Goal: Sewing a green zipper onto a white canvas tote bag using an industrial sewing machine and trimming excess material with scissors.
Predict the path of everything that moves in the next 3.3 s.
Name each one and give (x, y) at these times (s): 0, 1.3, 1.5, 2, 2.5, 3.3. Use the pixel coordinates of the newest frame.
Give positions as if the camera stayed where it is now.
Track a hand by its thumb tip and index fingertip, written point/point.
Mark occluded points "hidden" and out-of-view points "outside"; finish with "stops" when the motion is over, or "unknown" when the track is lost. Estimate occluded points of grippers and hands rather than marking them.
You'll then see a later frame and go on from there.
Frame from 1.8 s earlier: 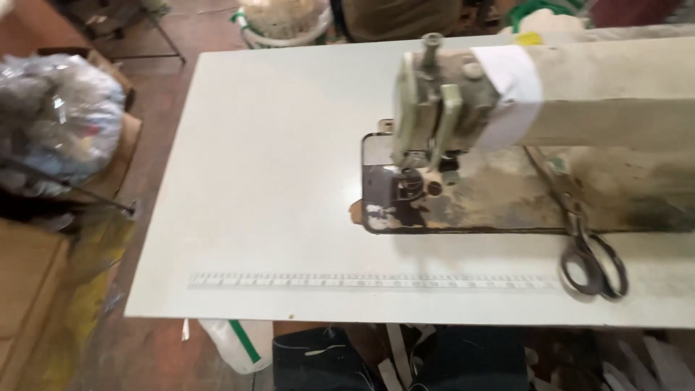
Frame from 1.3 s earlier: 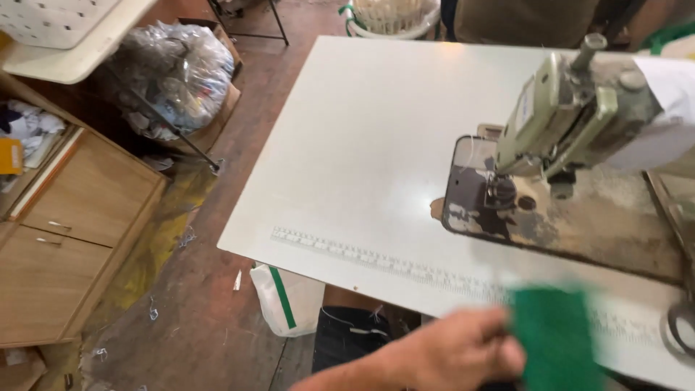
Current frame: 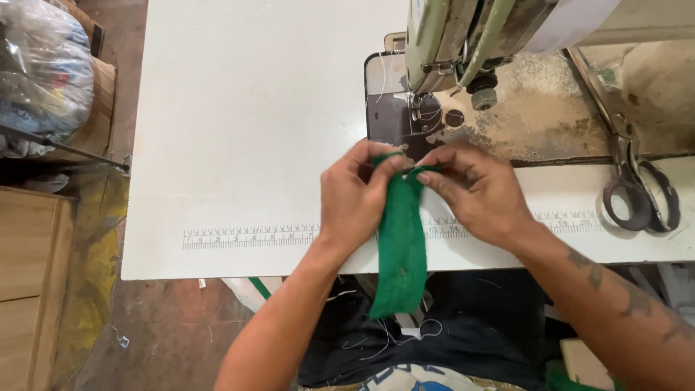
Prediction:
green zipper with fabric strips: (401, 234) (399, 214) (400, 215) (406, 216) (410, 209) (413, 202)
left hand: (403, 159)/(400, 154) (416, 181)/(411, 139) (416, 181)/(412, 138) (418, 188)/(411, 144) (419, 181)/(392, 154) (417, 171)/(397, 141)
right hand: (425, 181)/(417, 168) (456, 126)/(440, 119) (461, 128)/(430, 125) (465, 145)/(422, 130) (503, 97)/(446, 113) (504, 97)/(441, 120)

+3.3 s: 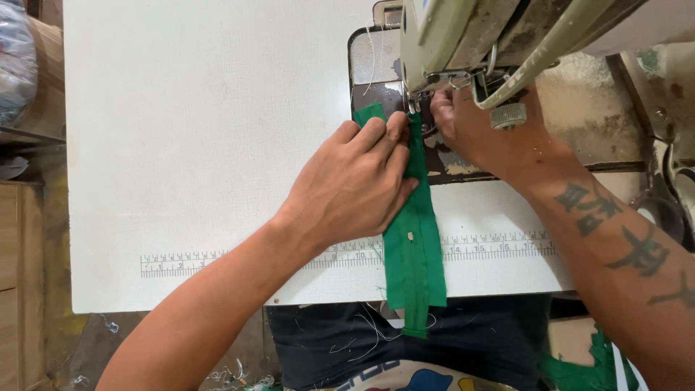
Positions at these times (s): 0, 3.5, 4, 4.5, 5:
green zipper with fabric strips: (412, 219) (402, 260) (393, 277) (400, 279) (407, 275)
large black-handled metal scissors: (658, 139) (658, 139) (571, 266) (543, 308) (481, 313)
left hand: (417, 182)/(393, 143) (423, 273)/(394, 203) (419, 297)/(386, 257) (424, 282)/(383, 239) (433, 281)/(381, 235)

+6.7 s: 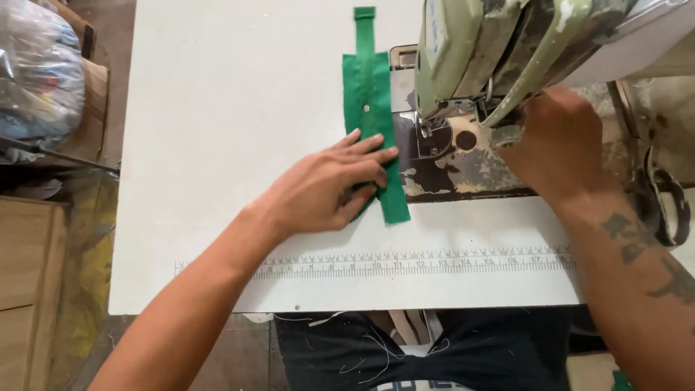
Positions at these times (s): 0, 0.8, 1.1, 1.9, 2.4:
green zipper with fabric strips: (368, 117) (378, 92) (379, 93) (379, 89) (376, 88)
left hand: (375, 192)/(384, 194) (382, 171)/(391, 152) (390, 170)/(390, 156) (391, 166)/(389, 155) (395, 163)/(398, 131)
right hand: (520, 137)/(512, 128) (400, 179)/(402, 173) (409, 175)/(413, 169) (409, 216)/(403, 175) (407, 218)/(408, 178)

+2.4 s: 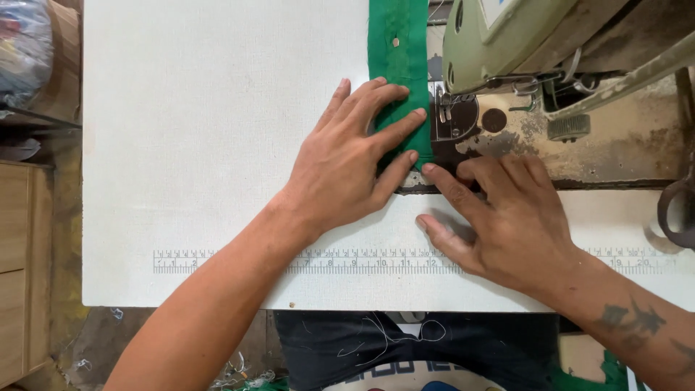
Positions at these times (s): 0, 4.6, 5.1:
green zipper with fabric strips: (397, 56) outside (252, 108)
large black-handled metal scissors: (681, 193) (681, 193) (577, 274)
left hand: (415, 154)/(421, 114) outside (331, 183)/(306, 126)

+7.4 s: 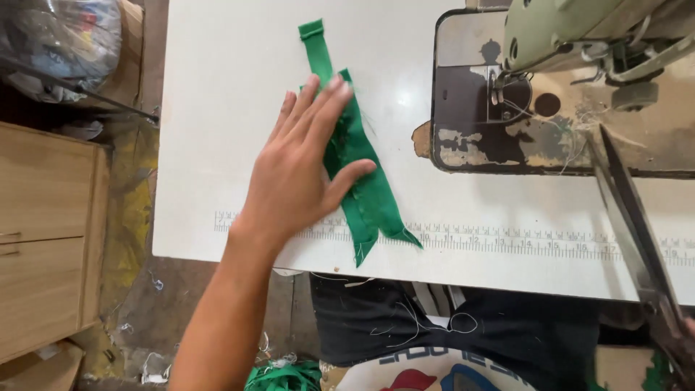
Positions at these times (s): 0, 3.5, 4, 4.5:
white canvas tote bag with green handles: hidden outside outside (223, 329)
left hand: (373, 161)/(350, 104) outside outside outside

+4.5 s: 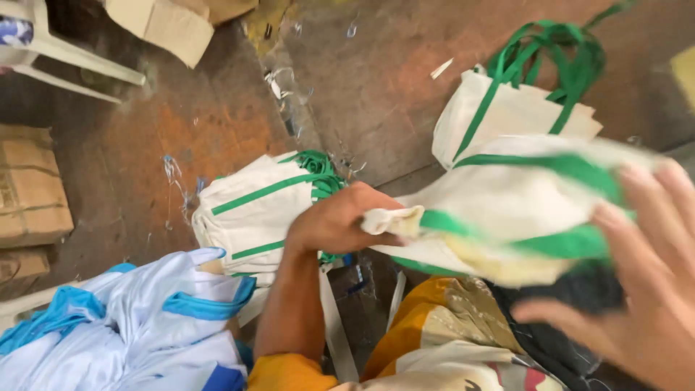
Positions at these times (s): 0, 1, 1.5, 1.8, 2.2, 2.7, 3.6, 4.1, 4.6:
white canvas tote bag with green handles: (516, 212) outside outside outside outside outside outside outside outside

